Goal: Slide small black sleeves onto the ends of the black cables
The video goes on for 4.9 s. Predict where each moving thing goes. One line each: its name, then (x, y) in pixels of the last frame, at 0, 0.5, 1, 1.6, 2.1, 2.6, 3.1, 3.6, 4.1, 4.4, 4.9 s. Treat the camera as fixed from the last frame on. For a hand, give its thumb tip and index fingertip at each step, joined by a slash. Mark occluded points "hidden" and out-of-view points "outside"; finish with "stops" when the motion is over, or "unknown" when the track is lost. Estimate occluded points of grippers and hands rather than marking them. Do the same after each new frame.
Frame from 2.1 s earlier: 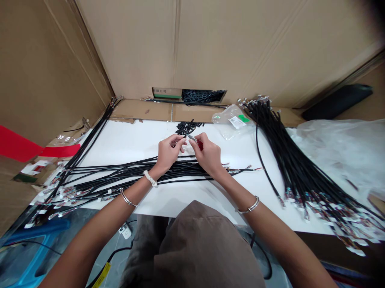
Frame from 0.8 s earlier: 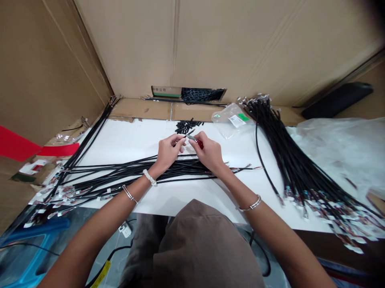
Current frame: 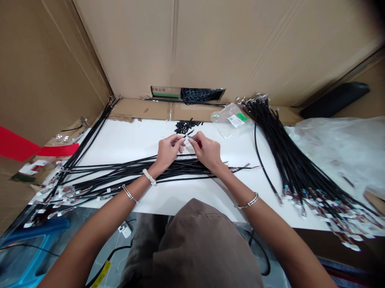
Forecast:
red utility knife: (197, 142) (221, 136) (223, 137) (226, 140) (226, 140) (226, 140) (224, 136) (223, 137) (203, 141) (201, 142) (198, 141)
black cable with stripped end: (183, 138) (182, 137) (185, 139) (188, 144) (189, 145) (189, 144) (189, 143) (187, 142) stops
left hand: (186, 139)/(186, 142) (183, 139)/(184, 140) (185, 141)/(186, 143) (187, 145)/(188, 149) (187, 145)/(189, 150) (186, 144)/(188, 151) (187, 143)/(189, 148) stops
right hand: (190, 139)/(193, 141) (216, 136)/(216, 136) (216, 135)/(213, 132) (196, 143)/(195, 143) (196, 143)/(194, 146) (195, 144)/(193, 147) (215, 135)/(212, 132) (225, 143)/(223, 139) (200, 137)/(199, 142) (193, 141)/(195, 142) (192, 141)/(195, 143)

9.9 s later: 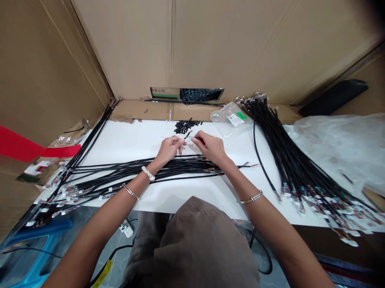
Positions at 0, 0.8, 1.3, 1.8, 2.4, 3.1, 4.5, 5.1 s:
red utility knife: (199, 142) (198, 141) (198, 141) (198, 142) (201, 141) (218, 138) (226, 141) (226, 141)
left hand: (184, 140)/(186, 145) (184, 139)/(186, 147) (185, 140)/(187, 148) (184, 140)/(186, 147) (185, 140)/(186, 147) (187, 144)/(187, 149) (187, 147)/(188, 149) (187, 148)/(187, 154)
right hand: (193, 139)/(196, 142) (192, 139)/(195, 141) (192, 140)/(195, 141) (192, 139)/(195, 142) (191, 139)/(194, 142) (214, 137)/(214, 136) (194, 145)/(194, 149) (192, 147)/(193, 152)

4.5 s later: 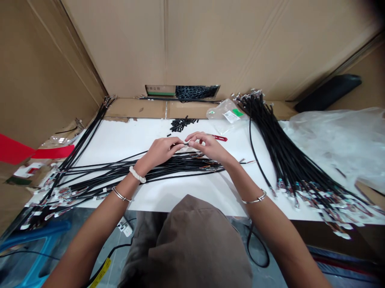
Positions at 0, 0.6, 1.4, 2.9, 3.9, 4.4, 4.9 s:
black cable with stripped end: (183, 143) (182, 145) (184, 142) (190, 140) (189, 137) (189, 138) (184, 144)
left hand: (182, 146)/(183, 147) (182, 146)/(182, 152) (189, 144)/(191, 143) (192, 142)/(191, 143) (190, 138)/(190, 140) (189, 141)/(191, 142) (188, 147)/(186, 137)
right hand: (189, 143)/(190, 147) (187, 145)/(188, 150) (194, 132)/(192, 142) (192, 136)/(193, 139) (193, 139)/(192, 137) (193, 138)/(192, 139) (190, 141)/(189, 143)

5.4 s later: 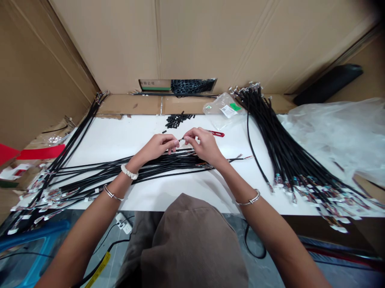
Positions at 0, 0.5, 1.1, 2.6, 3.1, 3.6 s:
left hand: (179, 142)/(179, 149) (176, 141)/(174, 147) (180, 142)/(181, 141) unknown

